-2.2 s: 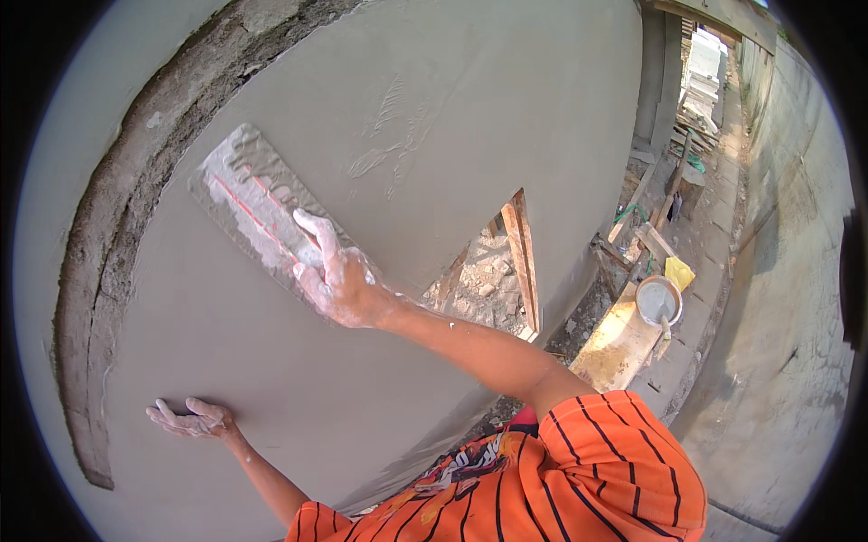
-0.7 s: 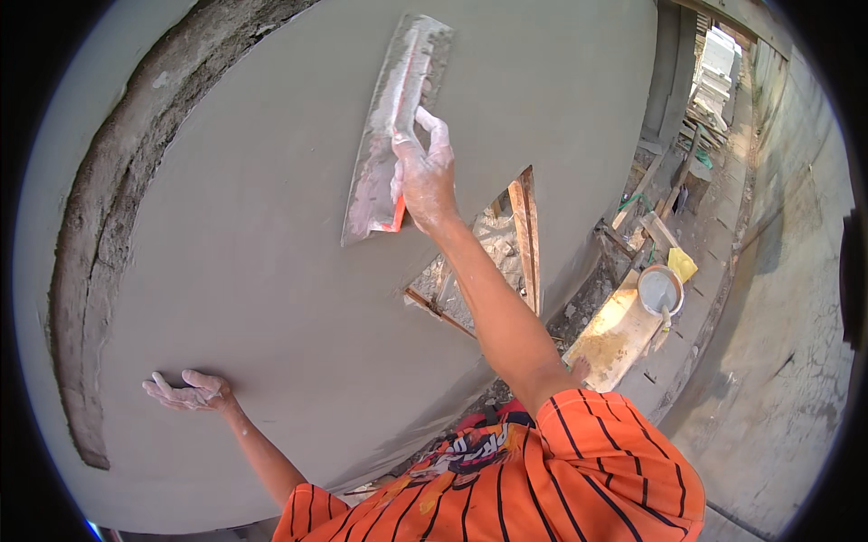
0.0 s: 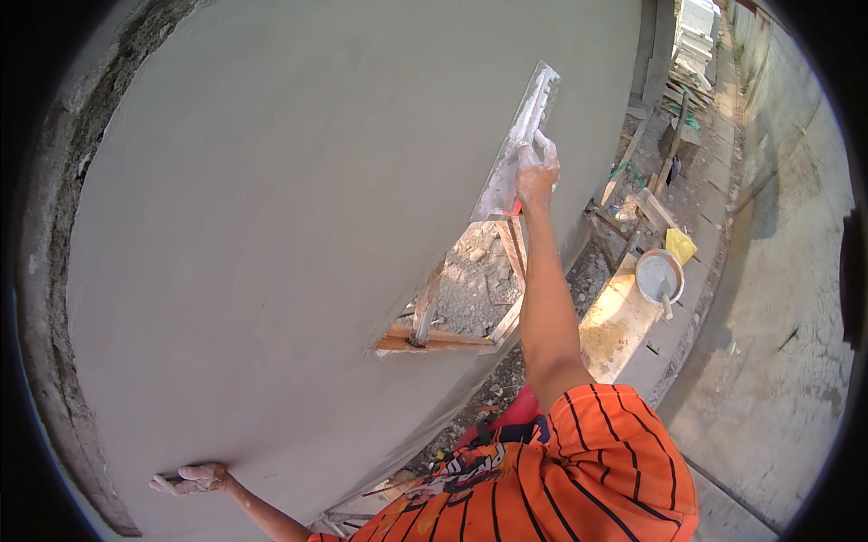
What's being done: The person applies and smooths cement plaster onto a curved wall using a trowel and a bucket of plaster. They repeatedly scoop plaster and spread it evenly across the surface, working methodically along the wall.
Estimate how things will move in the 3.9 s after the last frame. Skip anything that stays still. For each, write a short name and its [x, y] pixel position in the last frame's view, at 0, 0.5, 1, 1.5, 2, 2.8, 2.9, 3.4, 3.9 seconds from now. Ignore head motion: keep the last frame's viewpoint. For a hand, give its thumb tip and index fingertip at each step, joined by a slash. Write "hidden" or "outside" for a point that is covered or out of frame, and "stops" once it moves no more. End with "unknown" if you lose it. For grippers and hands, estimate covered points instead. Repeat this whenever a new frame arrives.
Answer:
rectangular plastering float with orange handle: [519, 142] [227, 220] [269, 171] [321, 101] [409, 149] [486, 160] [380, 221] [317, 438] [485, 326]
left hand: [176, 466]/[152, 471] [177, 463]/[153, 468] [177, 458]/[153, 463] [177, 463]/[154, 468] [178, 466]/[155, 470] [177, 462]/[153, 467] [179, 465]/[156, 471] [192, 472]/[172, 477] [506, 397]/[488, 372]
right hand: [526, 146]/[537, 135] [269, 254]/[284, 196] [269, 212]/[298, 162] [372, 154]/[377, 111] [418, 175]/[427, 150] [484, 153]/[493, 140] [384, 236]/[393, 207] [345, 448]/[331, 422] [486, 364]/[491, 343]

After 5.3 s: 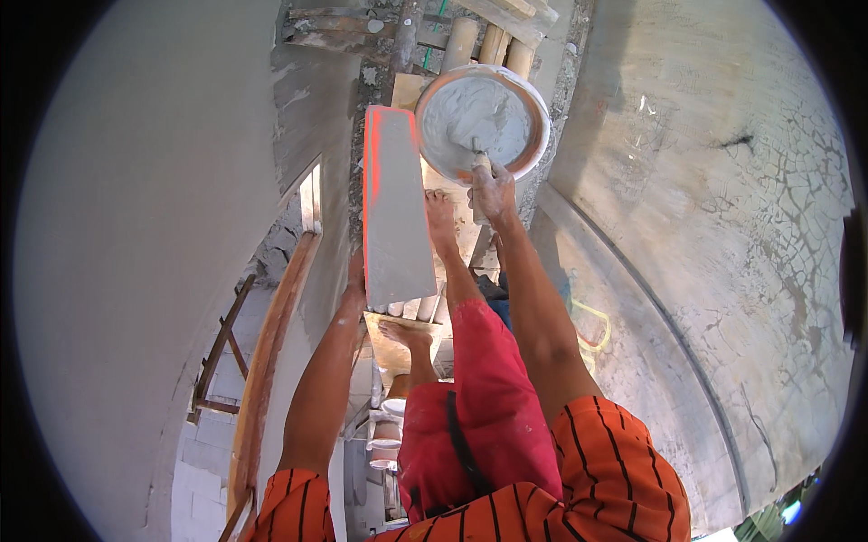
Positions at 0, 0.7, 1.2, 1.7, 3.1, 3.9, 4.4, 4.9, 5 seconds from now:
rectangular plastering float with orange handle: [397, 206] [462, 161] [456, 174] [465, 176] hidden hidden hidden hidden hidden
pointed trowel with wooden handle: [477, 149] [494, 189] [477, 218] [559, 231] hidden hidden hidden hidden hidden
left hand: [367, 240]/[380, 238] [443, 198]/[452, 197] [433, 212]/[443, 213] [425, 218]/[436, 220] unknown
right hand: [477, 168]/[472, 169] [468, 286]/[490, 251] [483, 324]/[506, 297] [514, 318]/[544, 298] unknown

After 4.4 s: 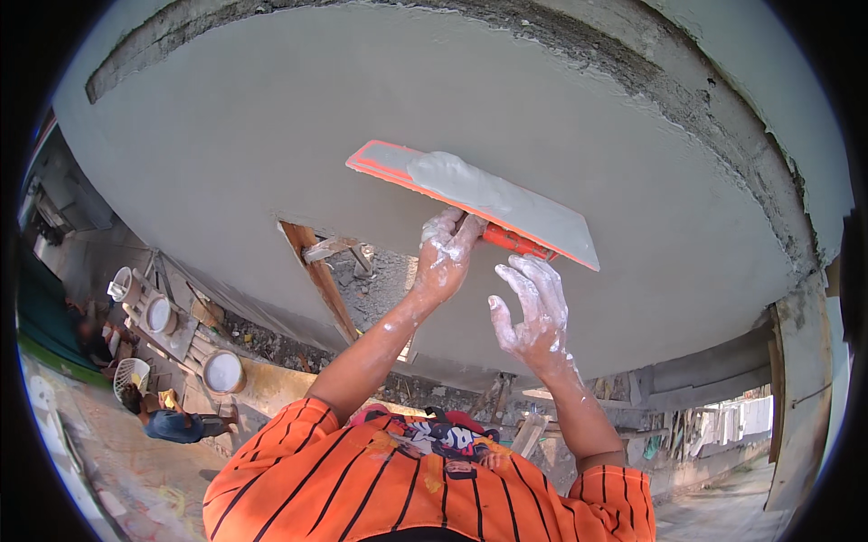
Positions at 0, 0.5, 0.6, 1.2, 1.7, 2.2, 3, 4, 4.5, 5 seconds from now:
rectangular plastering float with orange handle: [475, 203] [531, 113] [570, 106] [704, 288] [581, 129] [701, 310] [515, 199] [646, 182] [680, 292] [431, 91]
left hand: [483, 217]/[486, 217] [543, 172]/[541, 161] [555, 198]/[551, 186] [381, 377]/[377, 372] [361, 342]/[361, 338] [366, 368]/[366, 367] [364, 251]/[351, 235] [341, 259]/[333, 246] [341, 252]/[332, 242] [353, 256]/[343, 240]
right hand: [503, 298]/[508, 267] [546, 169]/[567, 175] [592, 168]/[605, 178] [704, 287]/[691, 292] [548, 180]/[554, 188] [701, 308]/[697, 304] [469, 231]/[509, 212] [625, 213]/[624, 222] [693, 299]/[691, 294] [410, 128]/[447, 114]

